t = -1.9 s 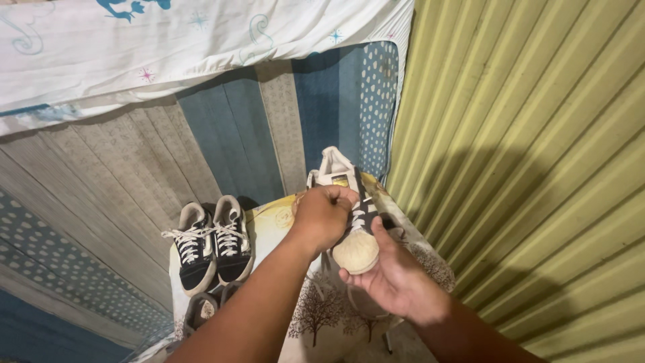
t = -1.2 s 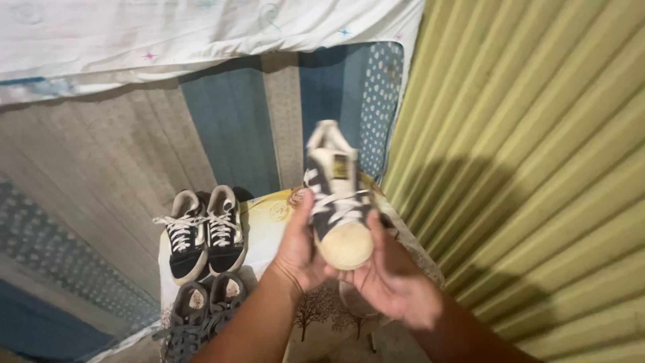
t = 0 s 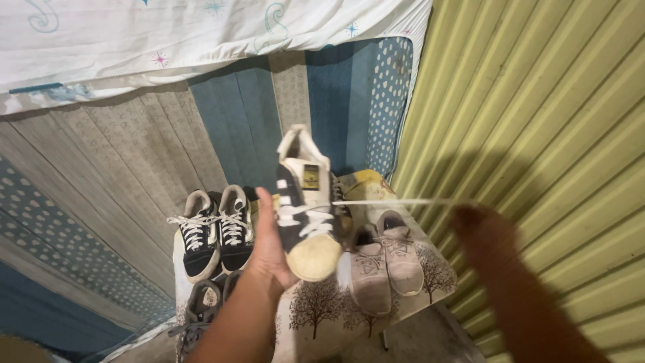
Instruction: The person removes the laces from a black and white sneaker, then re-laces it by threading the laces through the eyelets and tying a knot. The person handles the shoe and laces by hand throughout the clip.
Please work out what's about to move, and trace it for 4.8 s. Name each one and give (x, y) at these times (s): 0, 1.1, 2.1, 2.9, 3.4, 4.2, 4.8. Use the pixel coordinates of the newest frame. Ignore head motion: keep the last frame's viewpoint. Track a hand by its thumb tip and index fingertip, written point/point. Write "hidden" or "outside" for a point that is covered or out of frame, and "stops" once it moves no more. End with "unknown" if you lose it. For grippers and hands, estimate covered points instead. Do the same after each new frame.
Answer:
black and white shell-toe sneaker: (306, 204) (312, 211) (314, 222) (284, 206) (256, 201) (272, 198) (277, 199)
white shoelace: (338, 205) (331, 215) (316, 246) (312, 225) (278, 222) (278, 212) (285, 212)
left hand: (258, 186)/(319, 196) (246, 196)/(327, 202) (283, 188)/(330, 214) (243, 177)/(306, 200) (215, 179)/(274, 194) (235, 174)/(290, 190) (242, 176)/(295, 192)
right hand: (463, 201)/(454, 207) (412, 223)/(408, 222) (320, 178)/(323, 194) (409, 196)/(405, 198) (493, 218)/(492, 215) (297, 194)/(296, 200) (300, 194)/(304, 196)

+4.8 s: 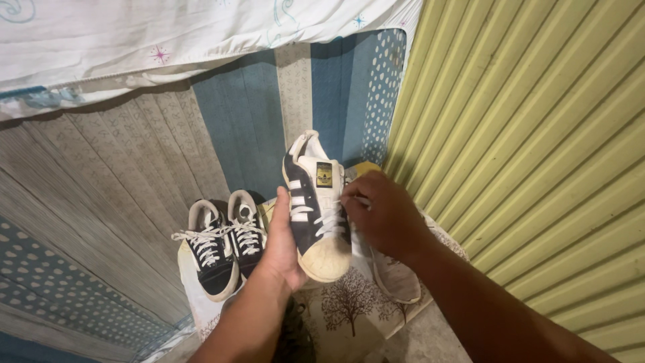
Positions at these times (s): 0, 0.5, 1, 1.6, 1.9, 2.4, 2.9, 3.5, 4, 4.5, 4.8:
black and white shell-toe sneaker: (316, 207) (316, 206) (321, 213) (323, 213) (329, 215) (337, 221) (333, 213) (337, 210) (295, 201) (293, 190) (284, 183)
white shoelace: (331, 221) (334, 220) (336, 234) (335, 234) (338, 234) (343, 239) (340, 227) (354, 222) (321, 208) (315, 208) (308, 202)
left hand: (279, 187)/(332, 197) (284, 188)/(327, 194) (293, 193)/(336, 205) (291, 193)/(337, 207) (288, 191)/(345, 210) (299, 190)/(351, 212) (292, 191)/(350, 205) (305, 190)/(349, 203) (263, 192)/(309, 196) (262, 181)/(303, 179) (260, 187)/(311, 197)
right hand: (346, 200)/(347, 201) (342, 201)/(344, 199) (345, 217)/(344, 216) (338, 220)/(342, 195) (365, 178)/(355, 162) (346, 181)/(350, 178) (346, 215)/(341, 200) (354, 183)/(356, 188) (381, 156)/(366, 144) (322, 210)/(325, 207) (285, 254)/(280, 259)

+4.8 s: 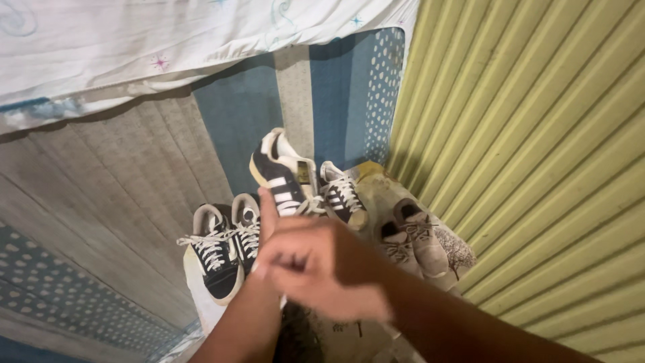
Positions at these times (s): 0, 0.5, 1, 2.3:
black and white shell-toe sneaker: (288, 188) (305, 201) (310, 202) (320, 202)
white shoelace: (311, 206) (316, 214) (326, 217) (332, 218)
left hand: (265, 191)/(315, 201) (264, 189)/(323, 191) (279, 187)/(322, 189) (285, 186)/(336, 190)
right hand: (288, 257)/(284, 262) (345, 192)/(339, 191) (339, 203)/(338, 200) (346, 202)/(344, 198)

